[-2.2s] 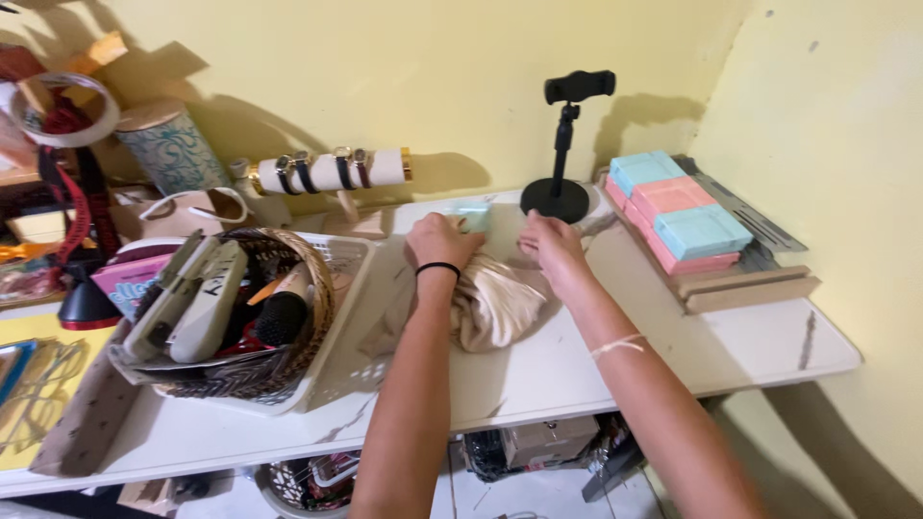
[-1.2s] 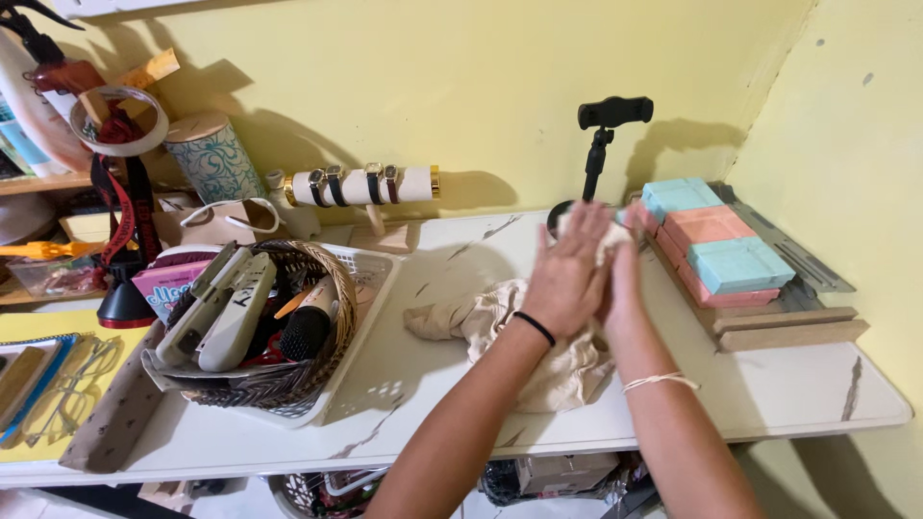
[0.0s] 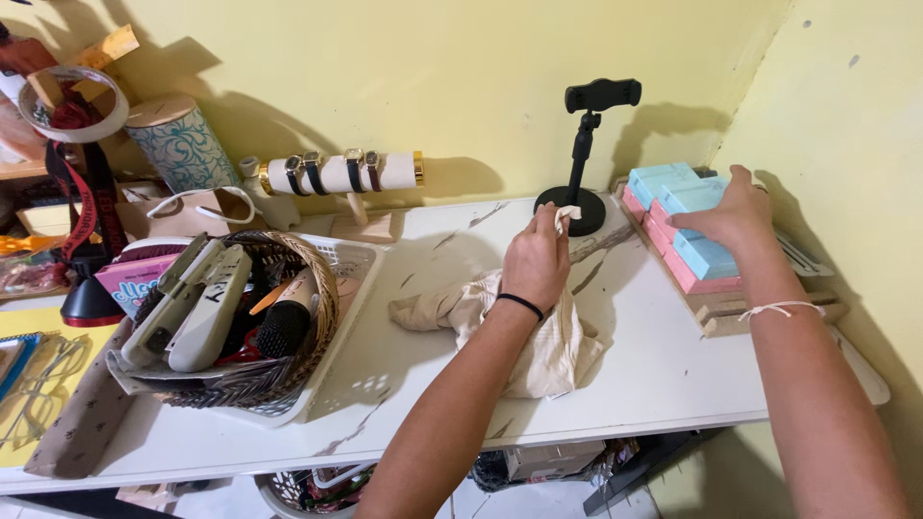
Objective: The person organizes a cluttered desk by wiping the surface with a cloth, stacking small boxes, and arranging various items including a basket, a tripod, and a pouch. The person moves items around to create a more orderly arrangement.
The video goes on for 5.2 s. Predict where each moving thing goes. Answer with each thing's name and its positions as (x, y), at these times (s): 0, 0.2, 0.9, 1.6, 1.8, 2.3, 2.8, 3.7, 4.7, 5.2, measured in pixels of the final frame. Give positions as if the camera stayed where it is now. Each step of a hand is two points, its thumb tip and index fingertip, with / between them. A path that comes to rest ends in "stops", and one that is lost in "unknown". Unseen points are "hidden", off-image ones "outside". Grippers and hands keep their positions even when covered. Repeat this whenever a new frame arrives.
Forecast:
beige cloth: (541, 339) (544, 345) (496, 262) (462, 245) (470, 225) (452, 288) (534, 240) (530, 226) (484, 245) (531, 363)
black phone stand: (581, 153) (581, 153) (581, 153) (581, 153) (592, 149) (600, 153) (596, 144) stops
left hand: (564, 227)/(552, 208) (590, 254)/(552, 227) (539, 262)/(533, 243) (518, 232)/(495, 203) (536, 223)/(524, 202) (520, 268)/(511, 266) (593, 228)/(612, 210) (589, 209)/(579, 197) (536, 229)/(518, 208) (639, 365)/(638, 329)
right hand: (671, 224)/(742, 168) (669, 224)/(749, 158) (664, 235)/(695, 198) (565, 231)/(569, 210) (565, 239)/(562, 214) (595, 250)/(581, 222) (603, 250)/(608, 216) (613, 259)/(602, 236) (620, 259)/(605, 222) (599, 225)/(609, 214)

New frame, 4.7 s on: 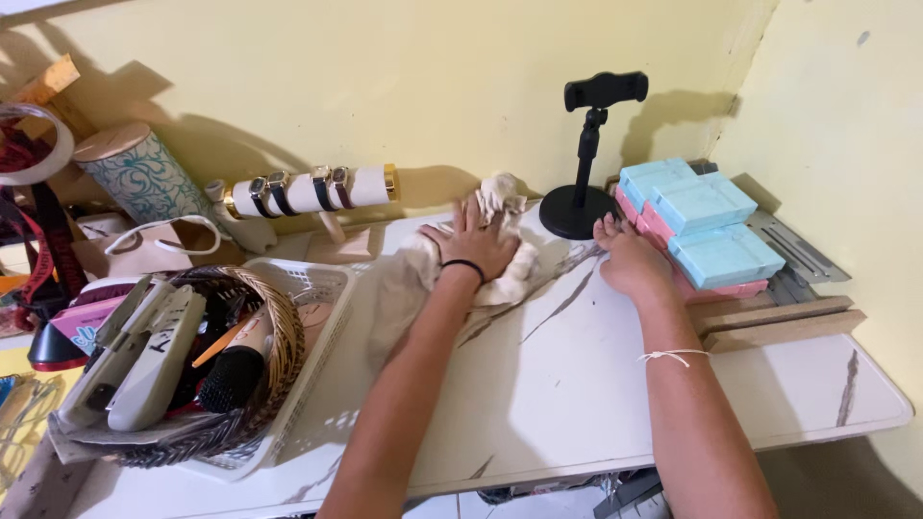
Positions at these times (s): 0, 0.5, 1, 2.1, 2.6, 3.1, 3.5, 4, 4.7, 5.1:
beige cloth: (469, 257) (521, 390) (300, 481) outside (87, 500) stops
round wicker basket: (180, 368) (180, 368) (180, 368) (300, 352) (432, 279) (457, 258) (327, 229) (332, 356) (274, 298) (274, 298)
white plastic basket: (260, 375) (260, 375) (260, 375) (307, 419) (467, 329) (496, 310) (472, 263) (437, 245) (516, 370) (504, 347)
left hand: (520, 239)/(500, 216) (636, 397)/(634, 352) outside (21, 350)/(2, 385) (325, 276)/(349, 295) (384, 236)/(396, 259) (241, 239)/(259, 248) (250, 335)/(260, 365) (188, 297)/(201, 323) (243, 389)/(235, 402)
right hand: (615, 263)/(597, 224) (589, 230)/(601, 215) (570, 244)/(584, 223) (394, 311)/(393, 322) (520, 314)/(535, 304) (527, 303)/(525, 296) (509, 266)/(504, 256) (485, 239)/(489, 231) (591, 313)/(582, 273) (593, 302)/(594, 252)

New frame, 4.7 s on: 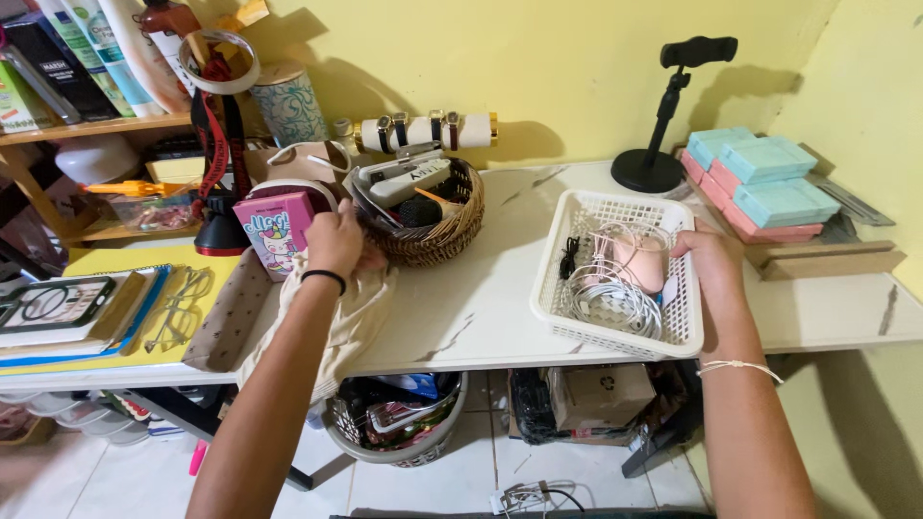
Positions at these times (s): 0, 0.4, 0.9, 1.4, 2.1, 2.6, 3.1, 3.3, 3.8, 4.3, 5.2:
round wicker basket: (421, 206) (421, 206) (421, 206) (421, 206) (421, 206) (419, 211) (492, 241) (546, 240) (542, 233) stops
white plastic basket: (620, 274) (616, 256) (594, 216) (551, 170) (542, 156) stops
white printed paper: (396, 234) (396, 234) (396, 234) (396, 234) (396, 234) hidden hidden hidden (482, 206) (467, 111) (469, 95)
left hand: (350, 200)/(349, 227) (403, 266)/(388, 281) (432, 285)/(424, 294) (439, 279)/(429, 287) (423, 248)/(388, 224) (426, 261)/(393, 234) (491, 298)/(466, 270) (477, 264)/(475, 258) (479, 206)/(463, 208) (430, 99)/(428, 105) (424, 131)/(418, 119)
right hand: (676, 245)/(669, 215) (680, 235)/(684, 196) (641, 215)/(669, 206) (579, 195)/(603, 183) (596, 208)/(629, 184) (615, 241)/(628, 230) (592, 191)/(579, 199) (594, 225)/(591, 184) (597, 238)/(605, 191) (597, 199)/(620, 166) (490, 106)/(488, 61)

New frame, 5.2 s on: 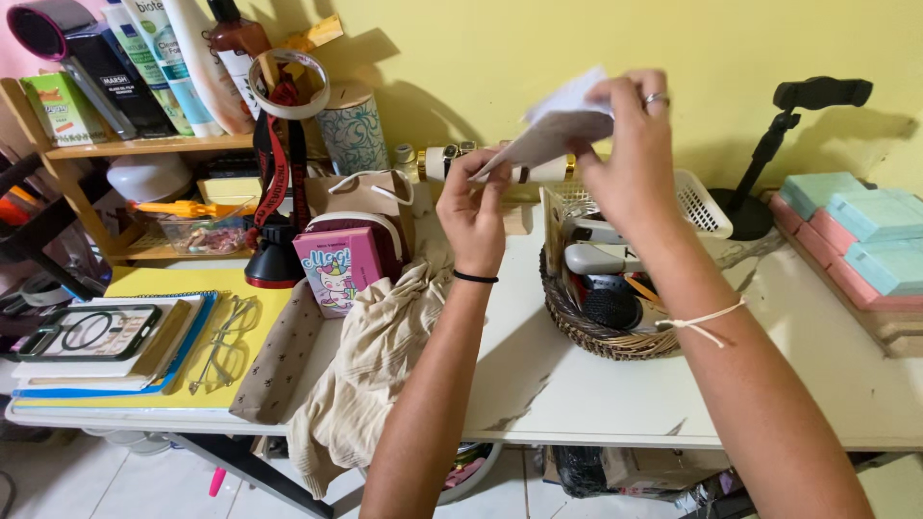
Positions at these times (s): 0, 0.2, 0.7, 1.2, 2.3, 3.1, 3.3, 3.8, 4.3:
white printed paper: (551, 130) (554, 146) (527, 161) (519, 176) (553, 197) (551, 208) (552, 210) (523, 241) (532, 201)
left hand: (503, 171)/(497, 158) (496, 176)/(509, 159) (497, 171)/(506, 169) (488, 176)/(492, 165) (530, 202)/(540, 197) (532, 201)/(535, 177) (525, 190)/(531, 187) (528, 204)/(531, 214) (517, 181)/(517, 188)
right hand: (584, 148)/(591, 100) (589, 125)/(581, 118) (580, 143)/(551, 132) (565, 194)/(553, 171) (589, 201)/(592, 186) (587, 204)/(587, 176) (589, 198)/(584, 184) (536, 188)/(547, 203) (560, 160)/(551, 171)

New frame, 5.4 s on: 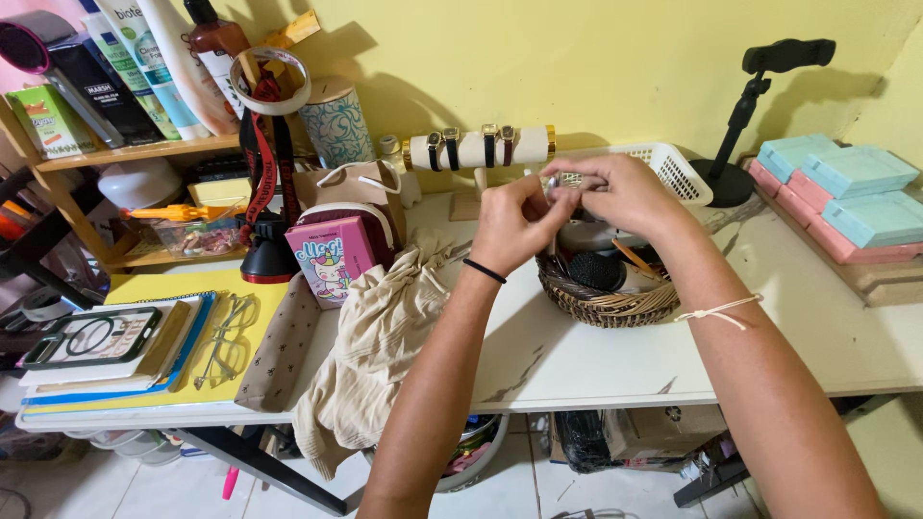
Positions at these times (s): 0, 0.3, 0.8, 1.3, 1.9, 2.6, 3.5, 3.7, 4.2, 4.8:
white printed paper: (549, 202) (553, 201) (557, 239) (559, 238) hidden hidden hidden hidden hidden hidden
thin orange brush: (633, 258) (633, 258) (633, 258) (633, 258) (633, 258) (674, 179) (284, 223) (71, 233) (8, 189) hidden
gray metal stapler: (580, 183) (592, 196) (603, 192) (607, 193) (619, 204) (916, 210) stops
left hand: (567, 198)/(542, 212) (562, 196)/(539, 151) (560, 188)/(559, 189) (555, 211)/(569, 185) (578, 203)/(577, 197) (543, 177)/(544, 188) (193, 222)/(207, 224) outside/(14, 238) outside outside
right hand: (564, 201)/(547, 173) (572, 197)/(555, 148) (596, 201)/(595, 186) (600, 202)/(597, 185) (653, 237)/(641, 216) (761, 133)/(760, 131) (432, 237)/(436, 260) (323, 248)/(346, 279) (193, 296)/(203, 276) (133, 260)/(146, 252)

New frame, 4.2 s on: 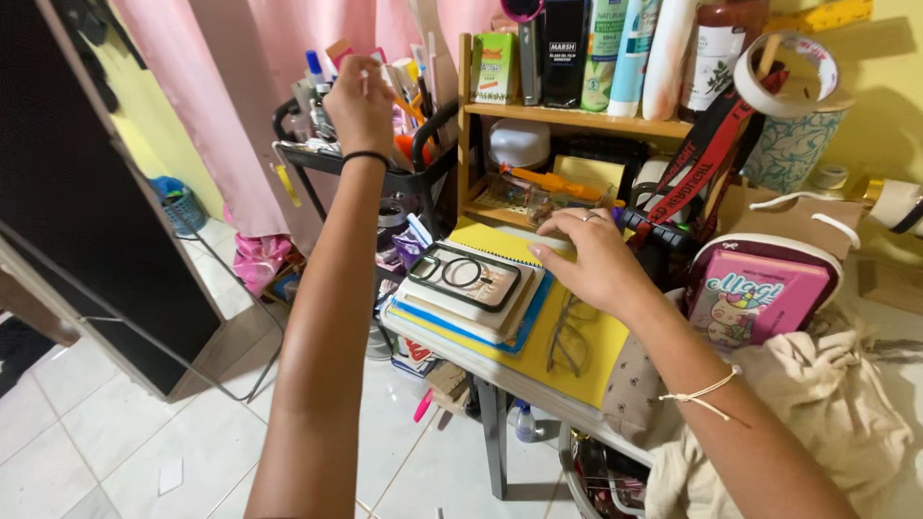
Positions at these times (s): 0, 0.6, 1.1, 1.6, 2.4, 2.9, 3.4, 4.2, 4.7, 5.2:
beige cloth: (800, 418) (800, 418) (800, 418) (644, 354) outside outside (731, 361) (744, 374) (741, 376) (747, 362)
left hand: (376, 71)/(378, 73) (359, 77)/(353, 74) (519, 161)/(517, 129) (668, 347)/(653, 324) outside outside (763, 316)/(724, 288) (808, 365)/(788, 323) (818, 380)/(809, 337) (819, 374)/(815, 311)
right hand: (536, 252)/(544, 235) (487, 198)/(494, 194) (598, 199)/(604, 189) outside outside outside outside (852, 348)/(856, 340) (897, 383)/(901, 378) (675, 333)/(639, 305)

